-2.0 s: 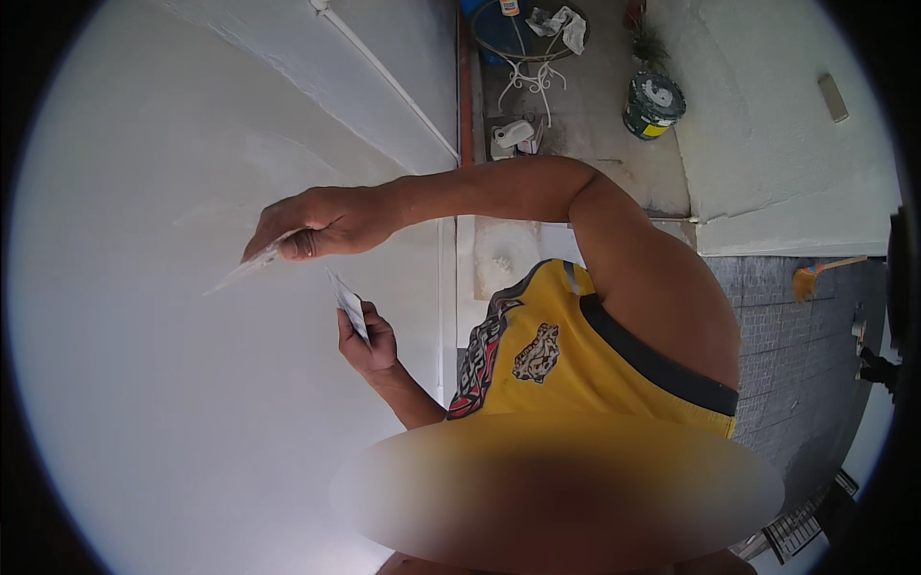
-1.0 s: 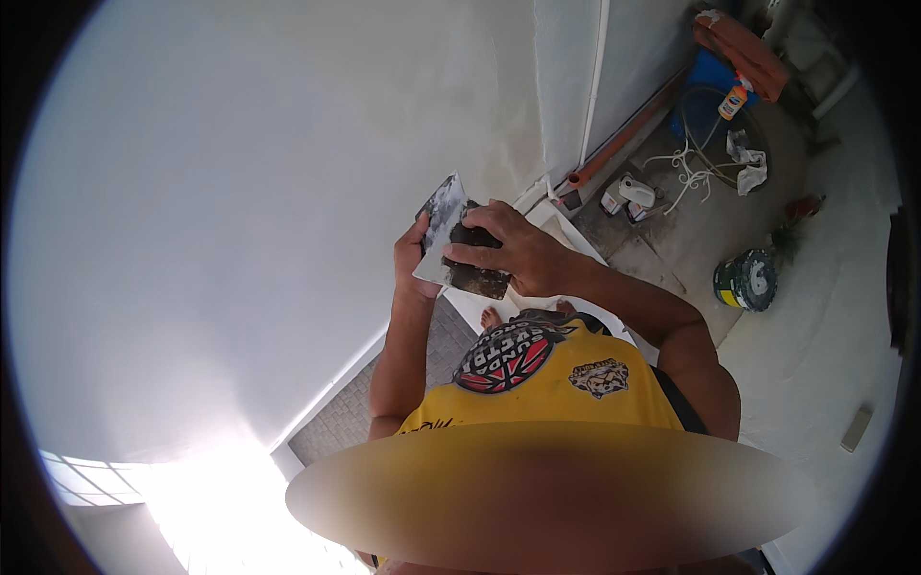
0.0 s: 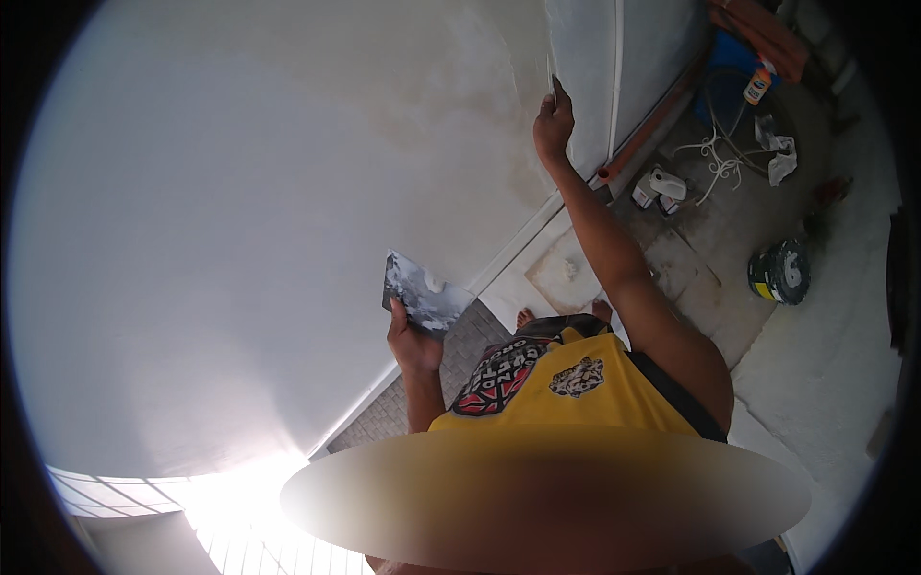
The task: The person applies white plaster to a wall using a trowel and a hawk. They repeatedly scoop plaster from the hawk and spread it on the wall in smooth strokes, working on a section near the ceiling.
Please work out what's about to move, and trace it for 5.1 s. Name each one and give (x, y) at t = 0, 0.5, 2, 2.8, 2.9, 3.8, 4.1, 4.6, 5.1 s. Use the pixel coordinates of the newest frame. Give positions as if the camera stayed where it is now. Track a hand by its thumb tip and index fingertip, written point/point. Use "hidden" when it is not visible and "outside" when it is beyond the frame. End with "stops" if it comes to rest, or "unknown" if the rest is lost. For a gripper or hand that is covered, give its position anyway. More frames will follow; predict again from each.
plaster-smeared metal scraper blade: (551, 78) (561, 92) (546, 61) (547, 214) (530, 228) (545, 143) (507, 37) (540, 153) (479, 12)
wide metal blade with plaster (hawk): (424, 296) hidden (440, 288) (426, 203) (465, 234) (418, 304) stops
right hand: (541, 94)/(547, 75) (550, 114)/(555, 93) (531, 58)/(536, 56) (549, 224)/(536, 197) (557, 223)/(541, 205) (541, 139)/(543, 135) (485, 56)/(503, 43) (534, 143)/(537, 140) (491, 46)/(502, 16)

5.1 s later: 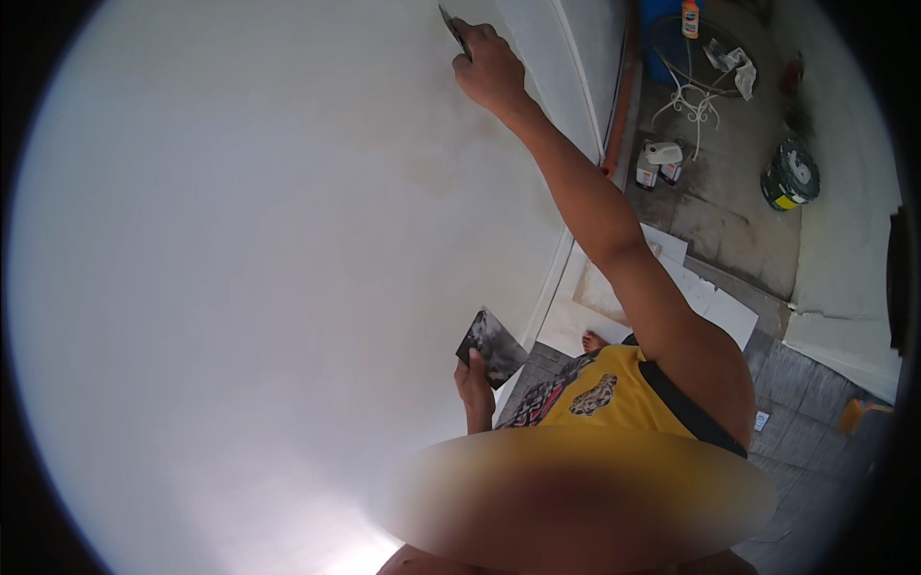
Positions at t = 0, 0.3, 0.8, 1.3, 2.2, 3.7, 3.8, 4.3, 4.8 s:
plaster-smeared metal scraper blade: (453, 29) (518, 42) (543, 129) (521, 51) (508, 57) (478, 82) (517, 103) (449, 31) (505, 51)
right hand: (478, 55)/(474, 27) (527, 58)/(525, 38) (534, 130)/(535, 121) (522, 70)/(516, 46) (514, 74)/(513, 63) (495, 108)/(494, 82) (513, 124)/(515, 105) (469, 70)/(469, 39) (514, 82)/(511, 50)

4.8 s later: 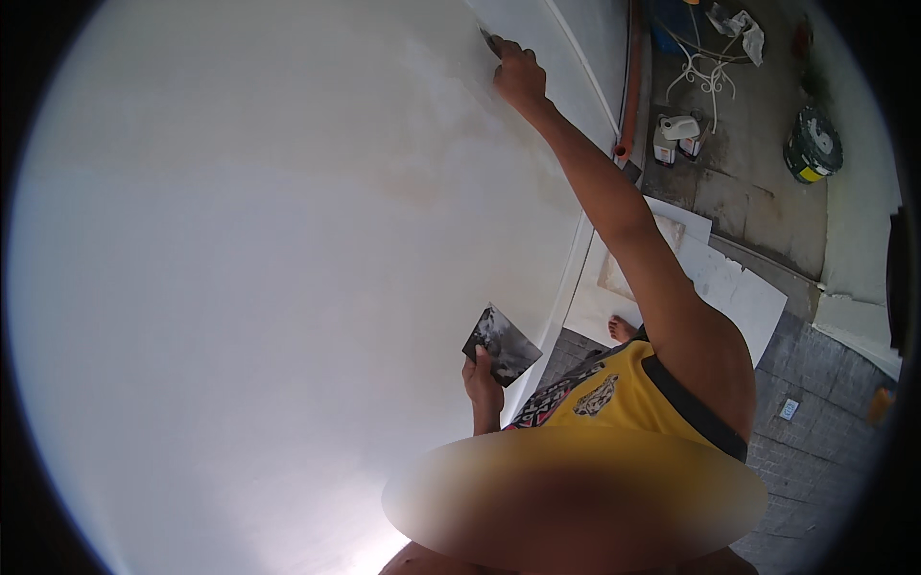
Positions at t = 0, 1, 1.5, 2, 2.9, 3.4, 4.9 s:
plaster-smeared metal scraper blade: (489, 42) (467, 87) (519, 96) (525, 89) (443, 217) (525, 294) (544, 156)
wide metal blade with plaster (hawk): (502, 346) (504, 345) (504, 343) (502, 345) (489, 323) (491, 316) (491, 344)
left hand: (479, 347)/(487, 336) (481, 346)/(492, 336) (481, 343)/(494, 334) (484, 345)/(494, 336) (464, 324)/(481, 310) (480, 334)/(479, 311) (470, 358)/(480, 345)
right hand: (503, 72)/(495, 40) (490, 101)/(483, 71) (509, 111)/(514, 105) (521, 118)/(522, 103) (468, 234)/(438, 218) (540, 285)/(531, 281) (536, 162)/(538, 155)

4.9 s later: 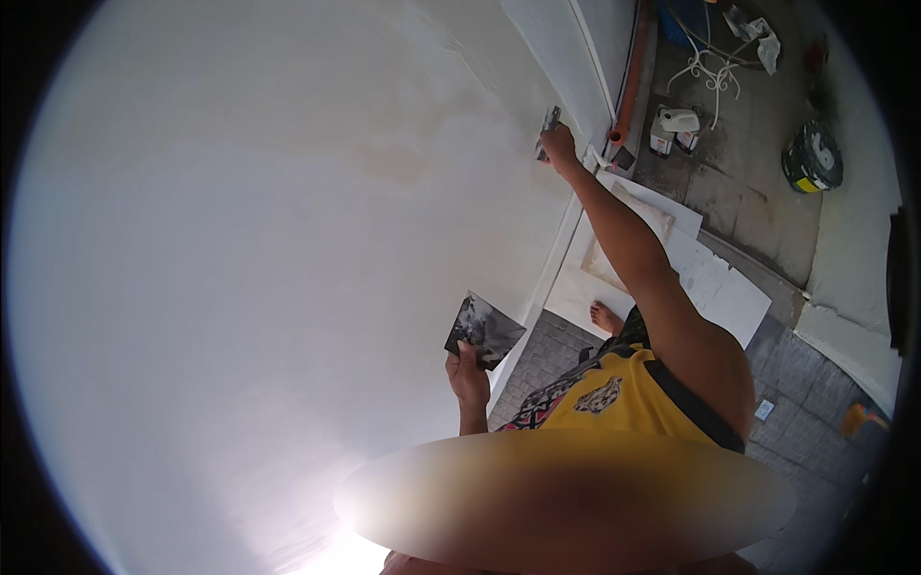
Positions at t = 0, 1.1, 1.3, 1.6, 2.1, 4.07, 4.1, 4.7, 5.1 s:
plaster-smeared metal scraper blade: (548, 131) (470, 92) (555, 106) (537, 65) (526, 2) (525, 1) (524, 2) (544, 133) outside
left hand: (461, 344)/(470, 329) (464, 337)/(472, 325) stops
right hand: (540, 136)/(541, 129) (498, 113)/(486, 74) (544, 129)/(546, 118) (532, 86)/(534, 80) (524, 23)/outside (529, 21)/outside (524, 22)/outside (536, 133)/(536, 130) (529, 15)/outside

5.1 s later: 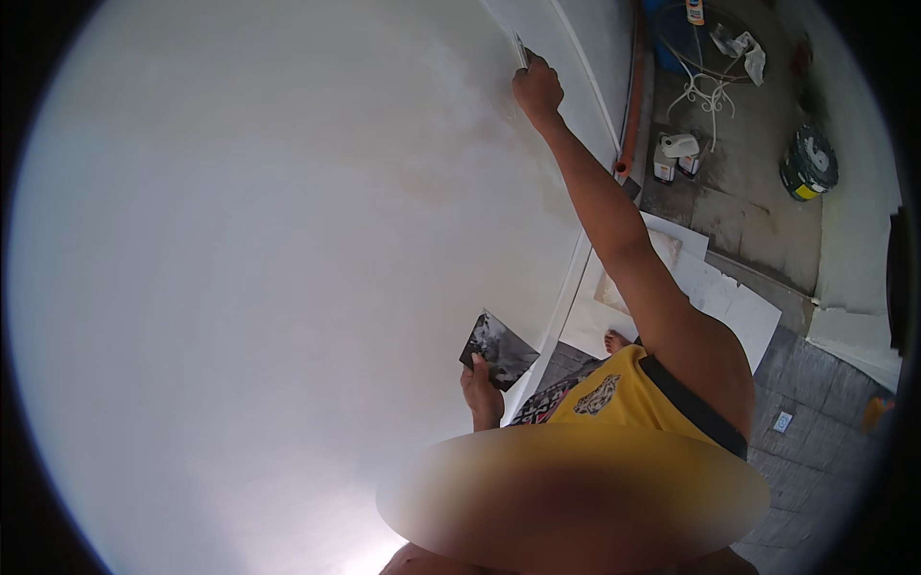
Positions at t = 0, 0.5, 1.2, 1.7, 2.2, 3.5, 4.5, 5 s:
plaster-smeared metal scraper blade: (520, 52) (539, 90) (450, 142) (450, 127) (517, 176) (447, 118) (444, 117) (503, 155)
right hand: (521, 72)/(520, 49) (534, 107)/(535, 91) (470, 154)/(464, 124) (446, 151)/(457, 140) (509, 190)/(511, 177) (448, 147)/(457, 121) (463, 142)/(457, 111) (498, 168)/(505, 159)

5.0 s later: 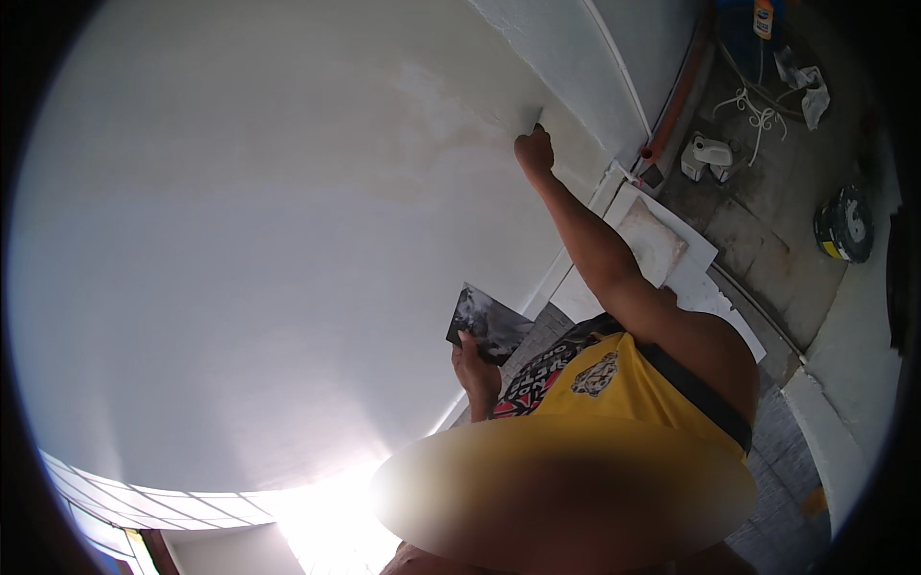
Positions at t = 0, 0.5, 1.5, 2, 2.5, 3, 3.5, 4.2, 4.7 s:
plaster-smeared metal scraper blade: (534, 122) (498, 114) (538, 75) (532, 137) (478, 75) (535, 98) (544, 118) (538, 68) (486, 21)
right hand: (526, 135)/(535, 126) (501, 146)/(500, 121) (540, 97)/(542, 69) (529, 161)/(533, 135) (490, 110)/(495, 78) (525, 122)/(536, 100) (537, 145)/(541, 120) (535, 98)/(532, 75) (488, 61)/(500, 35)

